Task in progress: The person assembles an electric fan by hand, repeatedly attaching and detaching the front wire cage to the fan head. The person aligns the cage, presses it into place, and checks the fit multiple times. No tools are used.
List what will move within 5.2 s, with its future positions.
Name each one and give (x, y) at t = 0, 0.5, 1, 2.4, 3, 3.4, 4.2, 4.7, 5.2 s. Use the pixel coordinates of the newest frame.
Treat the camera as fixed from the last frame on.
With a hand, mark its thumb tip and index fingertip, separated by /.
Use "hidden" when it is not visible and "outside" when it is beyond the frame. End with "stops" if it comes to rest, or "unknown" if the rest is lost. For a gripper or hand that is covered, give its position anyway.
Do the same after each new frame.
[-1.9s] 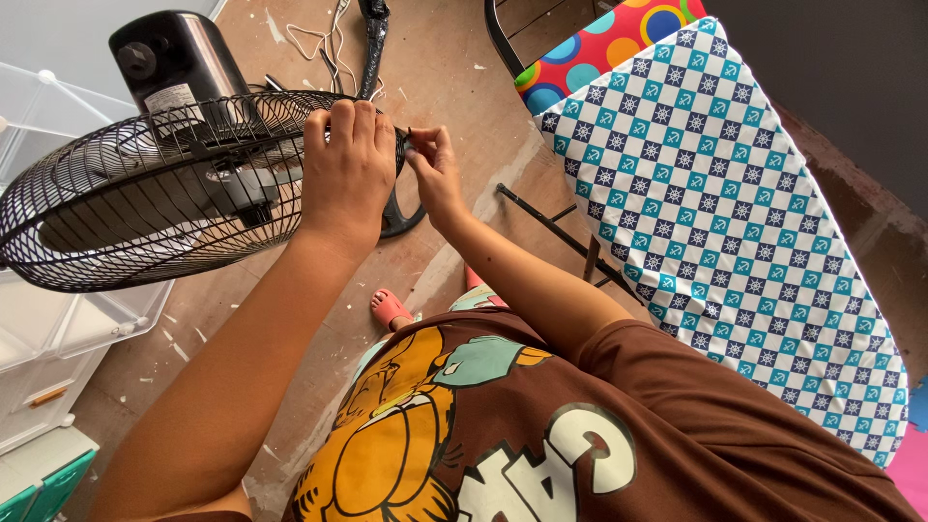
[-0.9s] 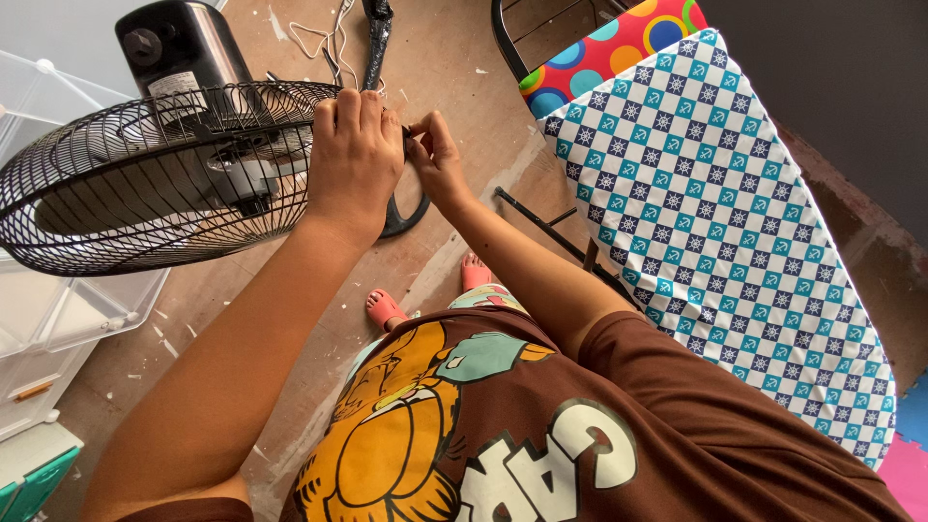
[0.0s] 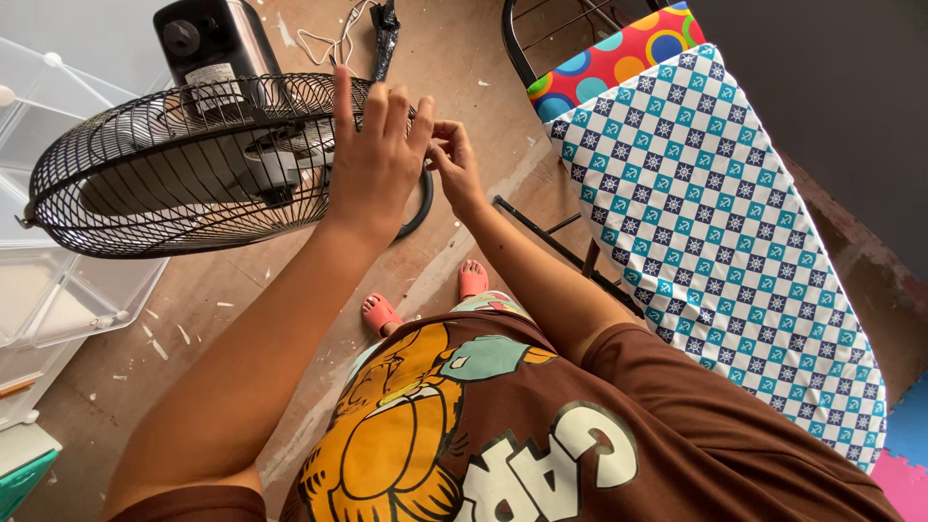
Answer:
black pedestal fan with wire cage: (239, 157) (258, 149) (299, 139) (226, 168) (234, 167) (220, 176) (225, 194) (275, 177) (282, 180)
left hand: (405, 154)/(424, 95) (241, 210)/(126, 169) (131, 250)/outside (137, 233)/(63, 204) (142, 226)/(82, 202) (171, 252)/(40, 217) (188, 261)/(68, 227) (205, 244)/(205, 228) (243, 230)/(248, 216)
right hand: (429, 142)/(431, 131) (439, 132)/(438, 121) (466, 122)/(460, 114) (259, 224)/(175, 169) (259, 223)/(168, 154) (244, 235)/(158, 169) (178, 258)/(79, 216) (168, 278)/(92, 238) (174, 276)/(106, 245)

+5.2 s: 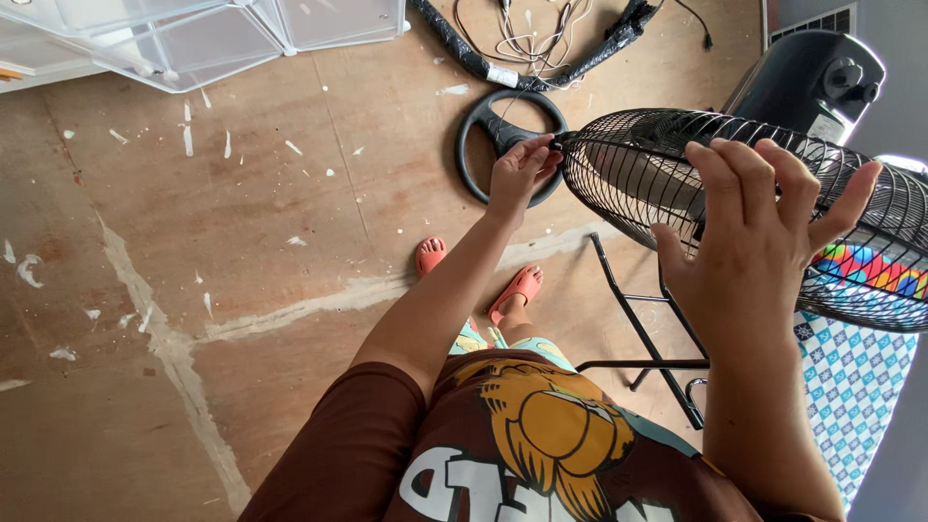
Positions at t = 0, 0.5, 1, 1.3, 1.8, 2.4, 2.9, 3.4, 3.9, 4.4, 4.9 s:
black pedestal fan with wire cage: (751, 203) (751, 208) (737, 210) (751, 208) (756, 207) (760, 207) (857, 221) (897, 238) (840, 201) (849, 197) (847, 193)
left hand: (543, 150)/(551, 139) (548, 164)/(558, 147) (548, 160)/(550, 146) (548, 166)/(550, 145) (550, 171)/(549, 149) (541, 169)/(555, 132) (780, 243)/(842, 190) (832, 243)/(863, 129) (809, 264)/outside (833, 245)/outside (832, 245)/outside
right hand: (666, 234)/(698, 184) (654, 232)/(688, 177) (677, 264)/(779, 176) (714, 287)/(840, 198) (716, 280)/(842, 194) (724, 270)/(840, 175) (747, 241)/(911, 125) outside outside/(898, 193) outside/(913, 173) outside/(906, 173)

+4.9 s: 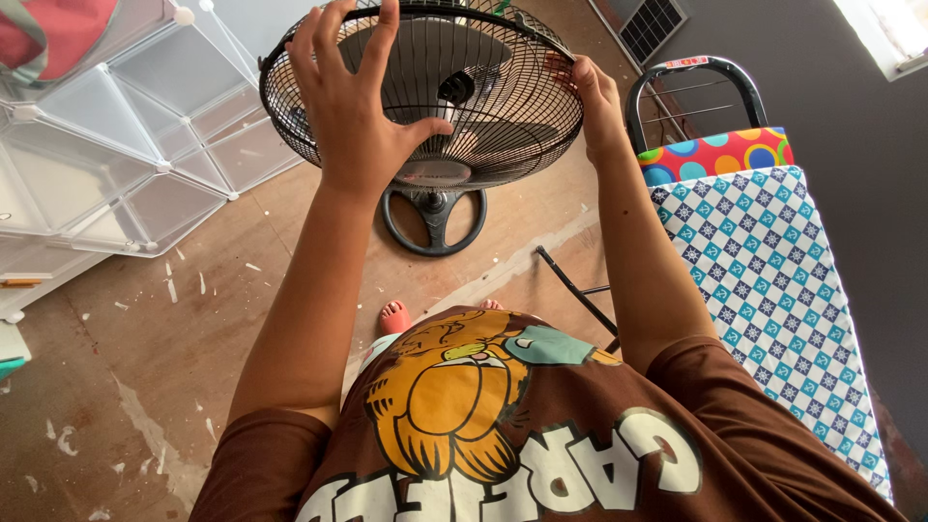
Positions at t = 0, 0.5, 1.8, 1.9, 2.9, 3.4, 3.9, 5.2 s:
black pedestal fan with wire cage: (426, 93) (422, 96) (422, 110) (423, 111) (411, 111) (395, 116) (381, 119) (448, 107)
left hand: (441, 135)/(393, 16) (443, 143)/(380, 30) (583, 136)/(576, 131) (584, 137)/(577, 133) (582, 136)/(575, 130) (583, 128)/(574, 121) (526, 99)/(543, 79) (310, 131)/(292, 123)
right hand: (584, 59)/(553, 64) (578, 133)/(567, 129) (560, 159)/(550, 152) (560, 158)/(550, 153) (558, 152)/(550, 152) (542, 165)/(526, 161) (541, 170)/(529, 166) (583, 134)/(599, 113)

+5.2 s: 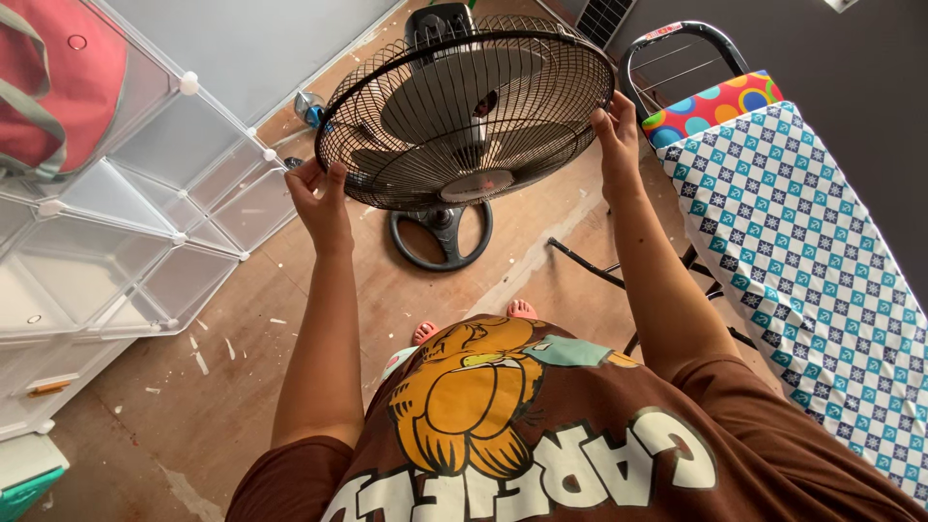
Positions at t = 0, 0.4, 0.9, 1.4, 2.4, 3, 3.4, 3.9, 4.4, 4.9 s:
black pedestal fan with wire cage: (464, 113) (461, 102) (454, 97) (456, 96) (472, 103) (470, 107) stops
left hand: (340, 163)/(319, 161) (330, 146)/(314, 151) (384, 152)/(305, 131) (472, 139)/(430, 39) (480, 142)/(444, 27) (492, 145)/(435, 26) (529, 134)/(529, 37) (535, 135)/(537, 41) stops
right hand: (596, 111)/(604, 90) (594, 91)/(601, 76) (588, 89)/(596, 71) (584, 96)/(596, 65) (565, 16)/(557, 25) (582, 17)/(572, 19) (584, 31)/(574, 33) (567, 45)/(552, 26) (566, 46)/(553, 17) (583, 57)/(581, 34)

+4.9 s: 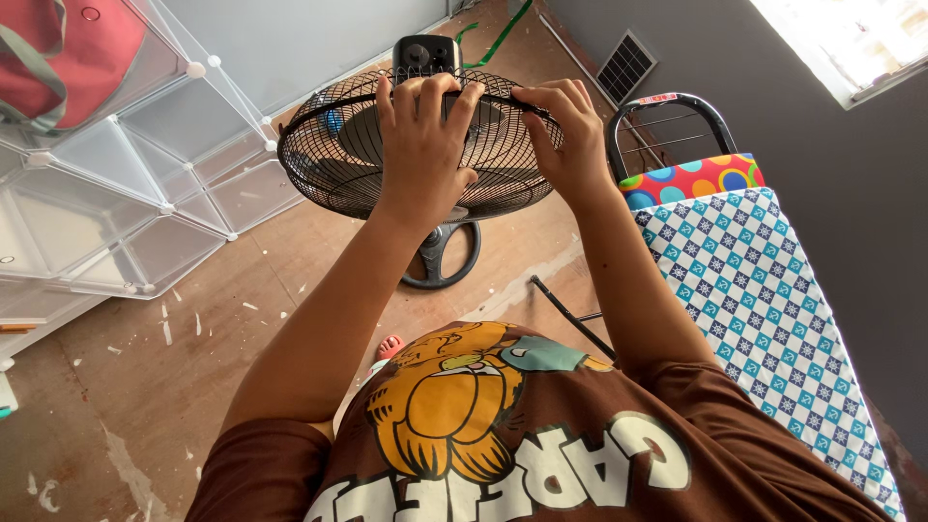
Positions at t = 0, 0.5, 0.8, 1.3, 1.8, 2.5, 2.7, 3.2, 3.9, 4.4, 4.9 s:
black pedestal fan with wire cage: (425, 142) (426, 143) (427, 144) (420, 152) (419, 169) stops
left hand: (479, 173)/(479, 85) (481, 174)/(483, 89) (483, 175)/(484, 84) (478, 190)/(450, 112) (414, 243)/(374, 193) (293, 382)/(227, 353) (301, 396)/(216, 364) (339, 419)/(189, 382) (422, 380)/(322, 319) (510, 285)/(443, 202) (534, 228)/(508, 125)
right hand: (525, 114)/(522, 93) (533, 109)/(517, 100) (533, 110)/(520, 96) (517, 133)/(515, 101) (483, 170)/(488, 131) (348, 314)/(339, 278) (349, 327)/(347, 290) (456, 348)/(496, 294) (528, 323)/(582, 270) (570, 241)/(634, 174) (564, 163)/(583, 115)

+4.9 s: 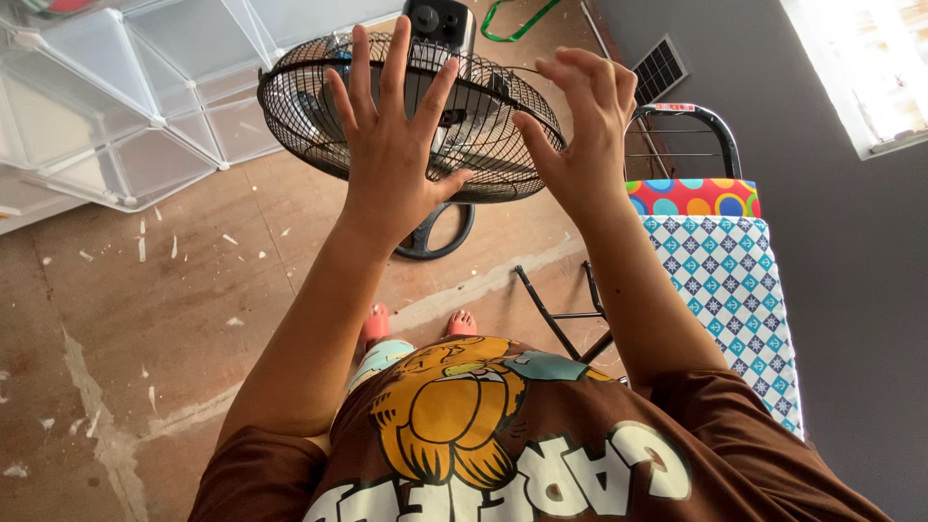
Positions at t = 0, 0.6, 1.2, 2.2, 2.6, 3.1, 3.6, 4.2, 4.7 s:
black pedestal fan with wire cage: (415, 116) (401, 97) (398, 93) (404, 97) (403, 97) (405, 102) (403, 111) (413, 119) (412, 110)
left hand: (480, 182)/(459, 61) (465, 71)/(454, 71) (455, 57)/(446, 65) (461, 63)/(450, 70) (461, 67)/(455, 66) (252, 68)/(249, 38) (266, 80)/(259, 61) (272, 88)/(258, 71) (281, 86)/(267, 70)
right hand: (516, 118)/(540, 69) (492, 89)/(498, 65) (492, 83)/(500, 65) (520, 86)/(530, 63) (479, 97)/(490, 65) (483, 79)/(474, 52) (426, 78)/(405, 57) (344, 84)/(328, 56) (287, 71)/(287, 64)

